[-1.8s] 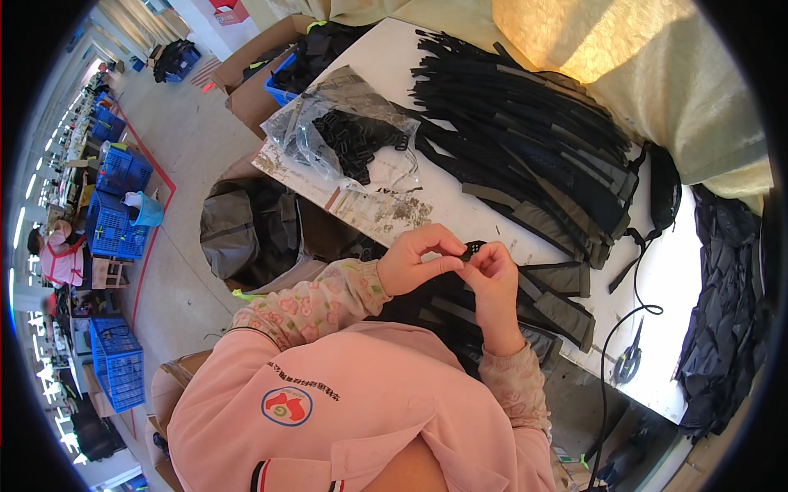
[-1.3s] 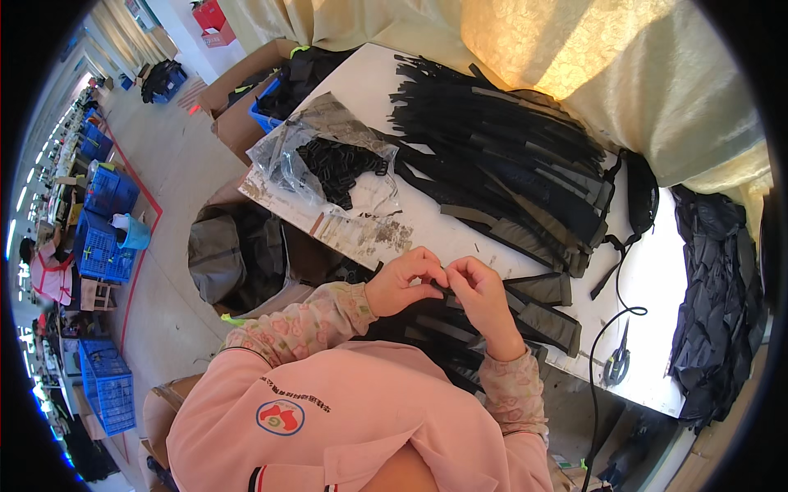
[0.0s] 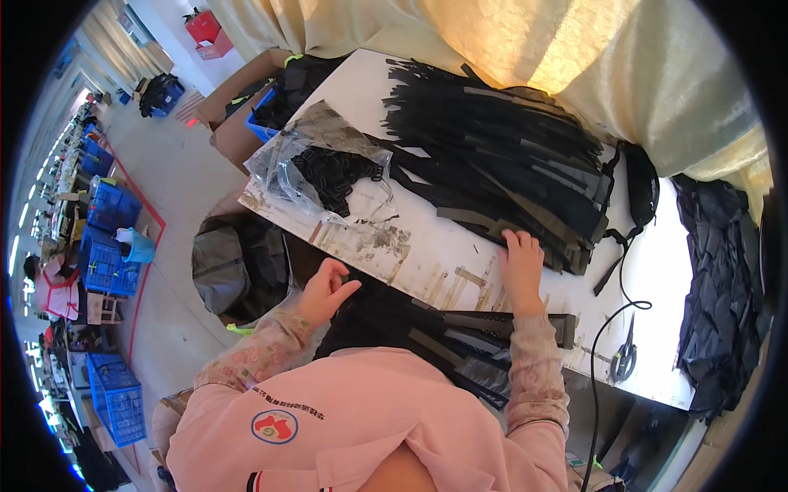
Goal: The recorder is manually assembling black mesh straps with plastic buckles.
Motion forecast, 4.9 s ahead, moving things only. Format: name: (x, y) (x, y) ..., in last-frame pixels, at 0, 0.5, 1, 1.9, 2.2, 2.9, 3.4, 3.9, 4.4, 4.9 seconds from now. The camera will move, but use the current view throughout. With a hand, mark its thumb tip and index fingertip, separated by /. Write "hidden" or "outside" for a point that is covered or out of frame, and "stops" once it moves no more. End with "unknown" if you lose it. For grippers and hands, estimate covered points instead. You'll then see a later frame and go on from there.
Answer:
black mesh strap: (468, 218) (460, 259) (485, 271) (506, 296) (506, 299) (510, 302) (509, 300) (501, 298) (497, 286) (499, 289)
black plastic buckle: hidden hidden (373, 177) (387, 244) (395, 251) (404, 262) (406, 263) (408, 255) (421, 256) (429, 265)
left hand: (356, 289)/(344, 282) (344, 196)/(344, 188) (369, 191)/(372, 174) (377, 242)/(383, 237) (385, 244)/(393, 243) (398, 248)/(407, 252) (405, 247)/(409, 252) (408, 244)/(412, 247) (417, 250)/(413, 247) (427, 280)/(427, 265)
right hand: (502, 254)/(508, 241) (504, 294)/(509, 283) (416, 239)/(416, 234) (414, 261)/(409, 248) (416, 264)/(409, 250) (418, 269)/(413, 269) (416, 275)/(414, 271) (417, 266)/(418, 256) (423, 272)/(432, 258) (434, 261)/(446, 255)

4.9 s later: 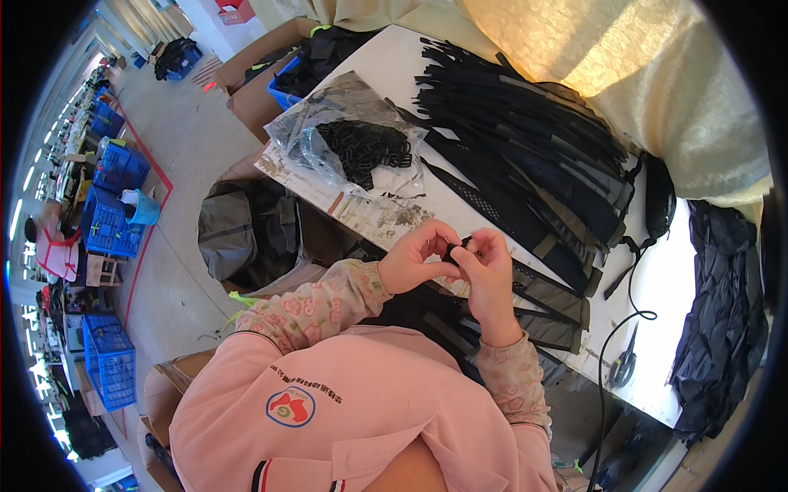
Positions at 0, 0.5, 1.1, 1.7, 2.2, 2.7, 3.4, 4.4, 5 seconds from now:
black mesh strap: (524, 283) (497, 292) (476, 283) (487, 243) (453, 240) (483, 314) (462, 304) stops
black mesh strap: hidden hidden (497, 238) (479, 273) (519, 301) (535, 307) (501, 316) (479, 310) (481, 313)
black plastic buckle: (458, 250) (423, 293) hidden hidden hidden hidden hidden hidden hidden
black plastic buckle: hidden hidden hidden hidden hidden hidden (374, 159) (458, 244) (457, 245)
left hand: (454, 265)/(456, 249) (422, 303)/(424, 290) (446, 241)/(468, 250) (439, 234)/(436, 235) (427, 274)/(432, 252) (434, 317)/(445, 314) (385, 169)/(379, 160) (443, 250)/(451, 239) (444, 254)/(451, 244)
right hand: (464, 246)/(476, 241) (499, 225)/(505, 222) (527, 254)/(529, 249) (512, 269)/(522, 251) (481, 228)/(476, 219) (510, 242)/(508, 238) (457, 258)/(455, 260) (464, 253)/(457, 249) (459, 258)/(454, 253)

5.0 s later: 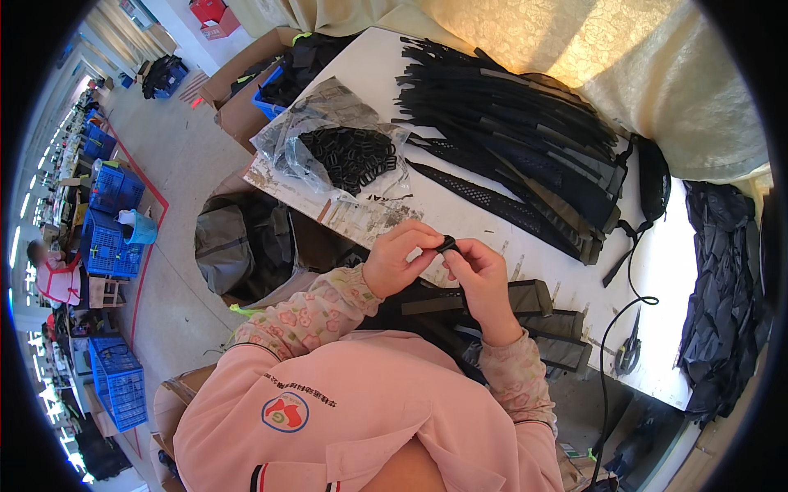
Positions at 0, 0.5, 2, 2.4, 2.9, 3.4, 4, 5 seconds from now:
black mesh strap: (474, 310) (469, 308) (475, 320) (474, 320) (466, 299) (455, 296) (455, 296) hidden
black mesh strap: (480, 198) (480, 198) (480, 198) (480, 198) (482, 198) (483, 218) (467, 277) (457, 282)
black plastic buckle: (446, 244) (446, 245) (452, 253) (446, 259) (358, 268) hidden hidden hidden
left hand: (433, 253)/(439, 243) (433, 249)/(438, 241) (439, 269)/(443, 257) (437, 279)/(442, 261) (366, 277)/(357, 256) (451, 231)/(464, 220) (403, 224)/(412, 205) (364, 177)/(361, 162)
right hand: (448, 256)/(443, 252) (451, 255)/(445, 252) (445, 263)/(463, 259) (456, 257)/(454, 251) (523, 229)/(527, 216) (542, 250)/(535, 238) (524, 319)/(514, 315) (420, 234)/(416, 227)

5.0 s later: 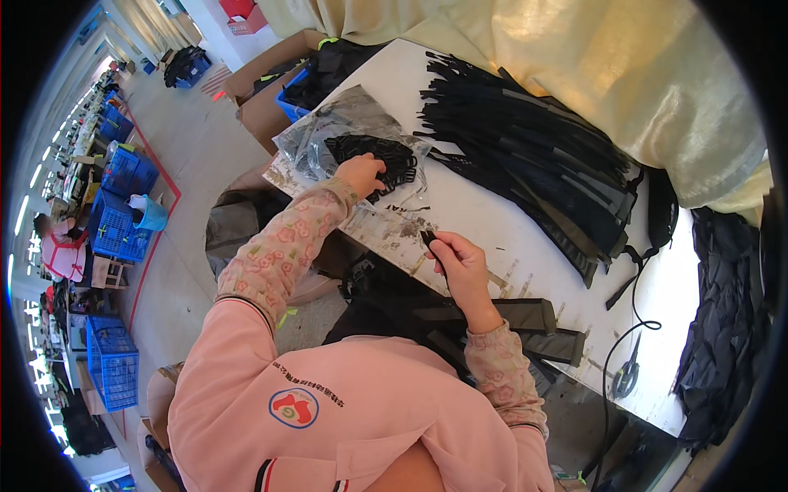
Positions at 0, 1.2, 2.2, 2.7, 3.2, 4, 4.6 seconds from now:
black mesh strap: (468, 295) (467, 297) (474, 306) (468, 304) (464, 299) (475, 321) (489, 323)
black plastic buckle: (379, 180) (438, 250) (439, 254) (443, 257) (446, 259) (447, 255) (454, 257)
left hand: (382, 185)/(381, 171) (432, 232)/(434, 241) (436, 240)/(436, 249) (440, 244)/(442, 252) (452, 246)/(444, 249) (451, 239)/(443, 240) (452, 247)/(445, 246)
right hand: (435, 245)/(431, 239) (450, 257)/(445, 252) (453, 263)/(451, 259) (451, 267)/(451, 261) (452, 272)/(456, 260) (448, 276)/(444, 264) (454, 269)/(456, 273)

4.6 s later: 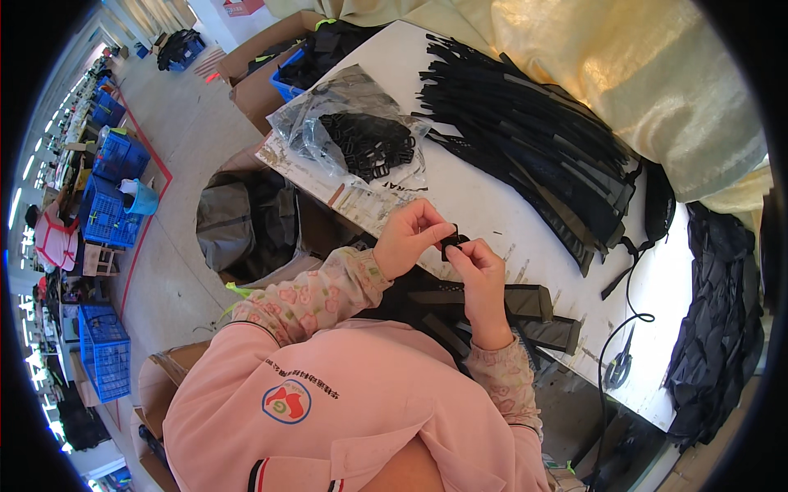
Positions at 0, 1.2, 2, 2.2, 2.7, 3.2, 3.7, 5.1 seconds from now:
black mesh strap: (486, 307) (505, 316) (473, 296) (478, 296) (478, 296) (478, 296) hidden hidden
black mesh strap: hidden hidden hidden (501, 182) (503, 229) (499, 250) (504, 275) (528, 284)
black plastic buckle: (452, 240) (460, 245) (356, 270) hidden hidden hidden hidden hidden
black plastic buckle: hidden hidden hidden hidden hidden hidden (367, 160) (448, 240)
left hand: (449, 229)/(442, 228) (448, 259)/(453, 240) (364, 283)/(359, 271) (354, 257)/(345, 244) (478, 198)/(483, 211) (453, 216)/(450, 213) (371, 167)/(368, 155) (444, 225)/(444, 235)
right hand: (451, 251)/(453, 255) (466, 249)/(462, 251) (533, 202)/(540, 187) (535, 214)/(535, 202) (549, 274)/(543, 264) (541, 272)/(549, 249) (435, 252)/(430, 236) (457, 257)/(453, 254)

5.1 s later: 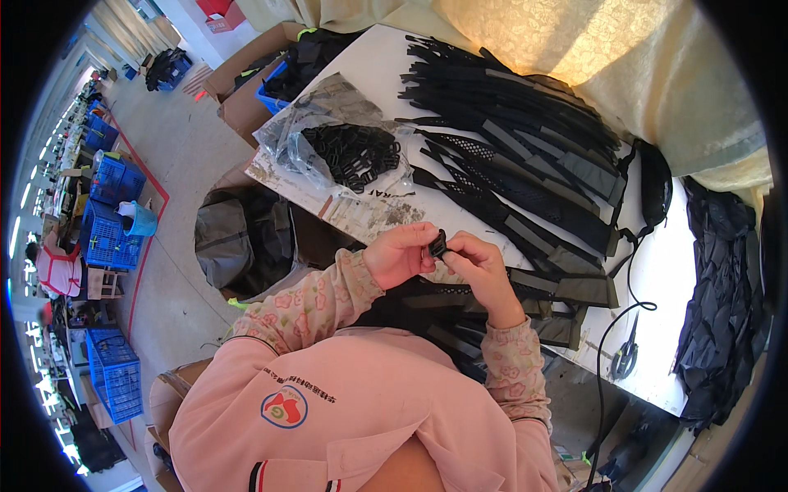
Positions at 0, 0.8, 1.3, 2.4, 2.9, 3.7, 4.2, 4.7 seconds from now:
black mesh strap: (523, 282) (527, 284) (525, 283) (530, 299) (467, 298) (467, 297) hidden hidden
black mesh strap: (484, 207) (484, 207) (484, 207) (484, 207) (486, 209) (492, 261) (507, 292) (519, 292)
black plastic buckle: (437, 244) (438, 246) (445, 239) (457, 263) (362, 263) hidden hidden hidden
left hand: (432, 229)/(433, 238) (433, 232)/(431, 241) (445, 227)/(440, 234) (452, 279)/(458, 265) (369, 272)/(364, 263) (432, 223)/(431, 220) (368, 172)/(362, 165) (383, 171)/(384, 163)
right hand: (447, 260)/(443, 257) (450, 261)/(449, 253) (453, 252)/(454, 240) (471, 245)/(470, 244) (517, 236)/(525, 222) (523, 286)/(529, 263) (435, 250)/(428, 236) (444, 233)/(440, 228)

